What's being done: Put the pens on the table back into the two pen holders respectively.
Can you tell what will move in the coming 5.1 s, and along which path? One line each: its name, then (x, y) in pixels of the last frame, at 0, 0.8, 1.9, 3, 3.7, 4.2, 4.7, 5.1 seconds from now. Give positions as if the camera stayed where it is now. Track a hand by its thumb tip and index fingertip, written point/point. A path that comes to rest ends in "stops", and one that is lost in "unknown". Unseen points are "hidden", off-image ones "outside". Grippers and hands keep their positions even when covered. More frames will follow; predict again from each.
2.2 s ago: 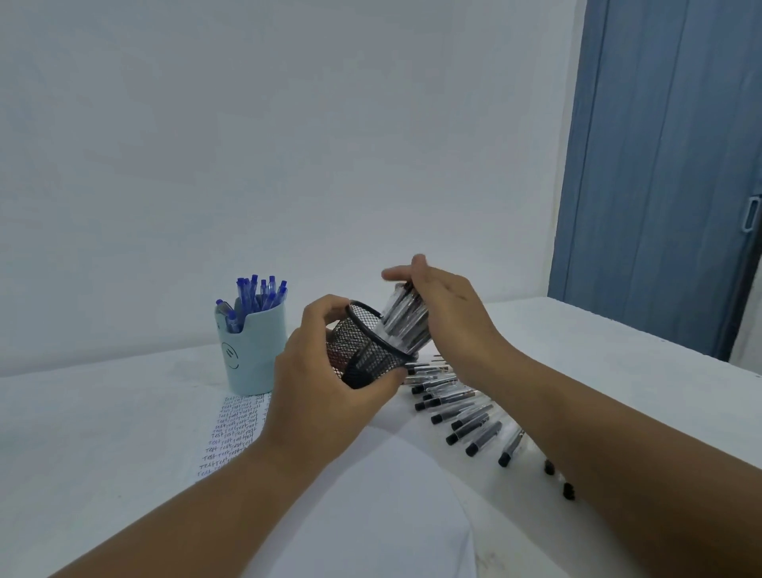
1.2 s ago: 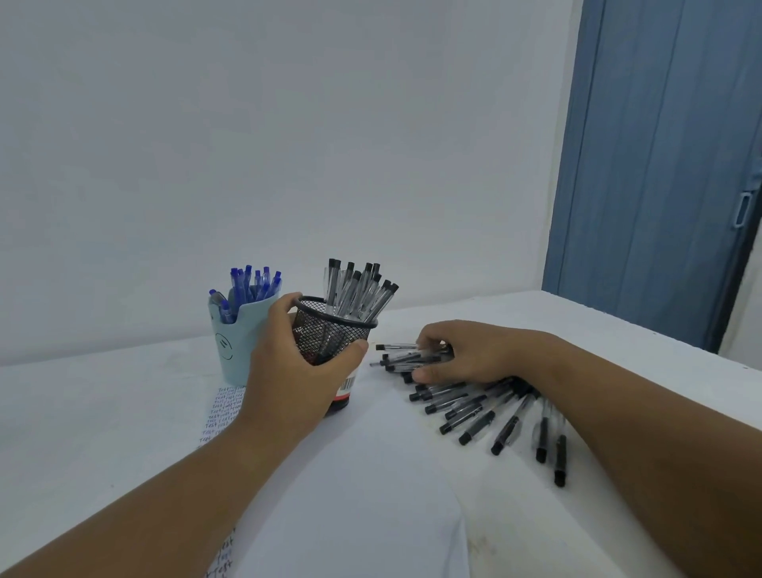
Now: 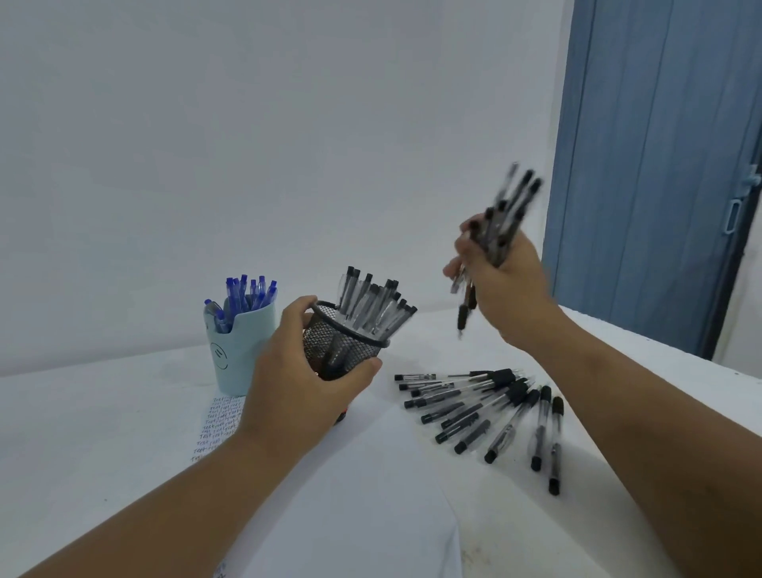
black mesh pen holder: (337, 358) (360, 353) (357, 355) (367, 362) (366, 361) (364, 359) (334, 355) (333, 355)
bunch of black pens: (492, 242) (434, 276) (407, 305) (400, 318) (400, 325) (395, 319) hidden hidden
left hand: (377, 365)/(325, 300) (410, 376)/(356, 302) (406, 371)/(353, 302) (419, 406)/(372, 308) (405, 391)/(365, 310) (409, 390)/(366, 310) (381, 372)/(336, 316) (380, 375)/(334, 315)
right hand: (457, 239)/(460, 231) (391, 271)/(412, 246) (439, 251)/(409, 254) (375, 286)/(383, 269) (384, 295)/(385, 295) (385, 282)/(381, 271) (423, 315)/(415, 315) (435, 401)/(420, 382)

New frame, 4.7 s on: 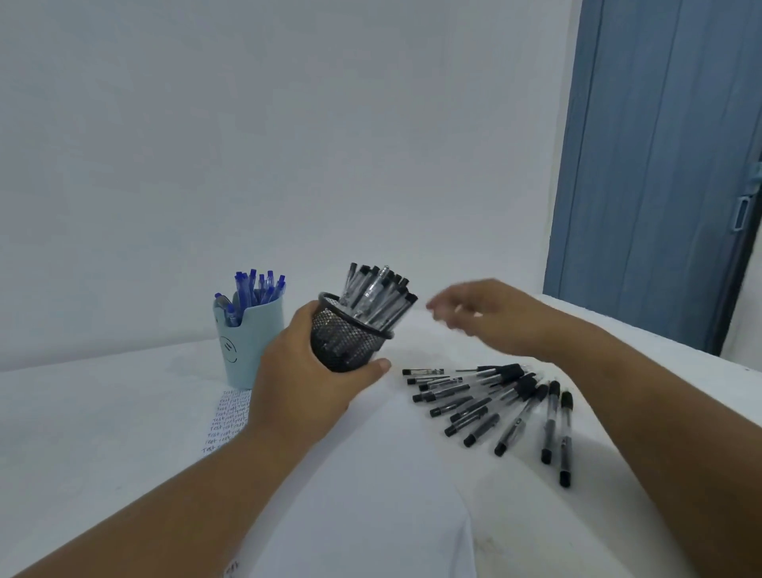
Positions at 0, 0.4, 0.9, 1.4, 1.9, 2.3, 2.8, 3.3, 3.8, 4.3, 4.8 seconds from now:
black mesh pen holder: (343, 348) (342, 349) (343, 349) (371, 351) (370, 351) (363, 352) (366, 353) (346, 352) (347, 353) (346, 352) (374, 352)
bunch of black pens: (458, 384) (458, 382) (448, 345) (490, 224) (416, 283) (382, 286) (383, 283) hidden hidden hidden hidden
bunch of black pens: (486, 412) (486, 412) (486, 412) (486, 412) (486, 412) (486, 412) (486, 412) (484, 401) (463, 382) (458, 284) (496, 245)
left hand: (390, 366)/(345, 310) (389, 368)/(343, 309) (389, 367)/(341, 307) (408, 382)/(367, 300) (414, 381)/(370, 308) (410, 369)/(364, 308) (414, 365)/(363, 309) (390, 370)/(345, 318) (390, 371)/(348, 317) (392, 368)/(348, 313) (414, 379)/(374, 305)
right hand: (431, 309)/(423, 309) (443, 395)/(428, 376) (433, 362)/(427, 361) (498, 180)/(502, 187) (400, 262)/(410, 264) (415, 251)/(387, 250) (450, 209)/(442, 195) (467, 422)/(429, 372) (437, 396)/(430, 377) (445, 299)/(438, 287) (481, 208)/(507, 198)

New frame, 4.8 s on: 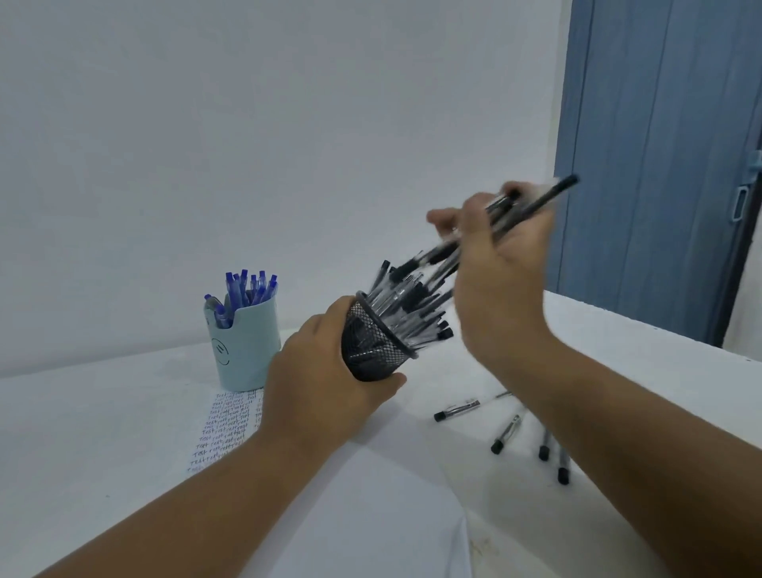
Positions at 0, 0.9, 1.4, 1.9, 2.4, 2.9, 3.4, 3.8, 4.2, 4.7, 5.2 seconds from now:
black mesh pen holder: (367, 350) (355, 347) (348, 346) (360, 351) (347, 351) (345, 356) (356, 373) (357, 376) (363, 378) (361, 376) (365, 372)
bunch of black pens: (482, 235) (403, 291) (395, 291) hidden hidden hidden hidden hidden hidden hidden hidden
bunch of black pens: (524, 433) (524, 433) (524, 433) (524, 433) (504, 399) (422, 178) (385, 221) (384, 255) (406, 244) (392, 265) (398, 268)
left hand: (409, 377)/(367, 303) (400, 370)/(353, 307) (395, 367)/(348, 307) (407, 374)/(364, 315) (391, 368)/(347, 313) (367, 336)/(329, 314) (396, 361)/(340, 313) (384, 348)/(341, 311) (383, 349)/(338, 310) (376, 334)/(338, 281) (375, 336)/(361, 292)
right hand: (471, 200)/(498, 189) (448, 234)/(419, 236) (474, 205)/(448, 207) (575, 421)/(492, 390) (516, 402)/(514, 402) (408, 187)/(408, 170) (381, 240)/(377, 221) (378, 262)/(377, 239) (399, 238)/(395, 238) (371, 277)/(381, 229) (385, 237)/(392, 210)

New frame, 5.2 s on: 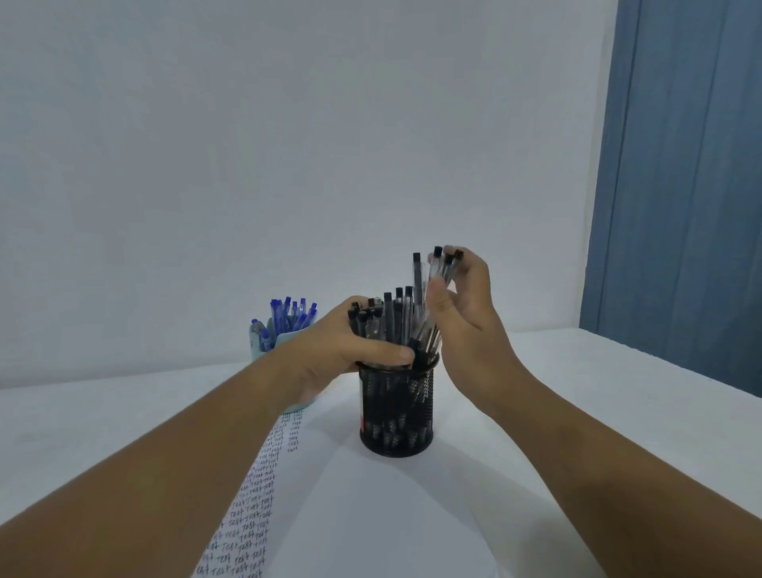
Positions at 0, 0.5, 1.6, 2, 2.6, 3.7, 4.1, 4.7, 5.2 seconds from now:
bunch of black pens: (435, 304) (419, 331) hidden hidden hidden hidden hidden hidden hidden
left hand: (410, 369)/(397, 324) (414, 367)/(382, 283) (361, 278)/(387, 288) (336, 281)/(358, 273) (355, 277)/(382, 272) (367, 286)/(403, 283) (358, 279)/(387, 276) (357, 283)/(387, 292) (303, 339)/(224, 310)
right hand: (425, 275)/(432, 249) (404, 266)/(412, 227) (398, 286)/(374, 274) (368, 310)/(388, 271) (352, 337)/(391, 263) (371, 351)/(407, 278) (368, 350)/(412, 266) (373, 332)/(414, 271) (380, 410)/(403, 323)

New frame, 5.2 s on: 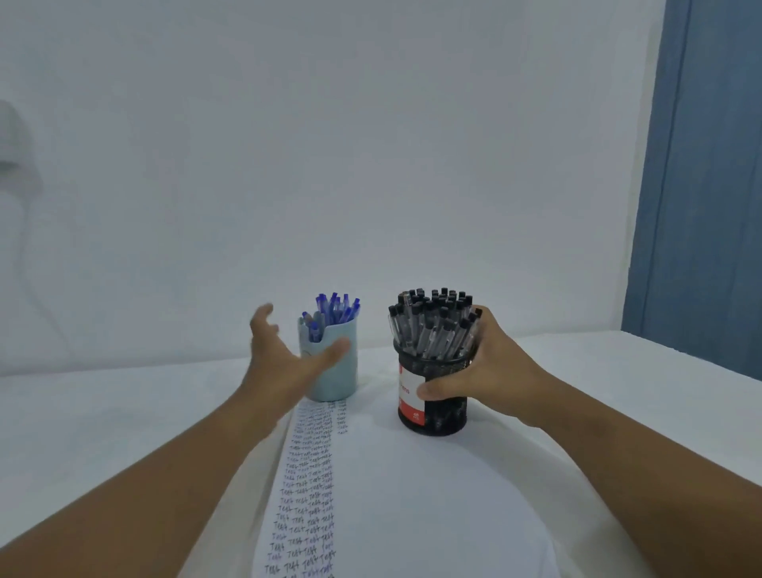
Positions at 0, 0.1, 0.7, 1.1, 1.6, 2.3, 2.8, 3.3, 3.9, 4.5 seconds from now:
black mesh pen holder: (433, 390) (423, 381) (398, 367) (406, 359) (407, 362) stops
left hand: (350, 330)/(276, 303) (351, 374)/(285, 329) (348, 397)/(319, 347) (362, 393)/(327, 346) (353, 405)/(322, 349) (354, 411)/(336, 358) (351, 403)/(331, 359) (352, 401)/(327, 358) (353, 392)/(327, 358) (352, 398)/(328, 364)
right hand: (423, 399)/(444, 318) (411, 389)/(431, 317) (388, 386)/(409, 331) (401, 376)/(413, 337) (403, 391)/(414, 337) (389, 384)/(413, 337) (401, 387)/(422, 335) (396, 393)/(404, 335) (393, 398)/(405, 345) (400, 406)/(407, 348)

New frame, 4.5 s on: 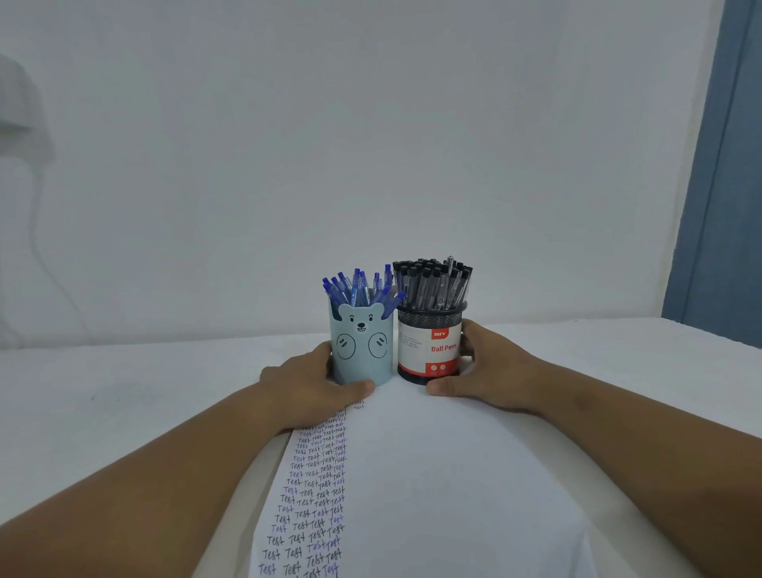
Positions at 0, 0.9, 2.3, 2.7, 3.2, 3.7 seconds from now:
bunch of blue pens: (362, 288) (360, 287) (356, 289) (344, 288) (344, 293) (339, 288)
left hand: (375, 379)/(347, 344) (370, 373)/(343, 341) (379, 321)/(347, 282) (362, 302)/(343, 278) (370, 311)/(346, 290) (370, 316)/(342, 288)
right hand: (426, 390)/(433, 328) (427, 364)/(435, 330) (385, 287)/(367, 280) (345, 267)/(326, 258) (349, 268)/(335, 270) (347, 288)/(324, 267)

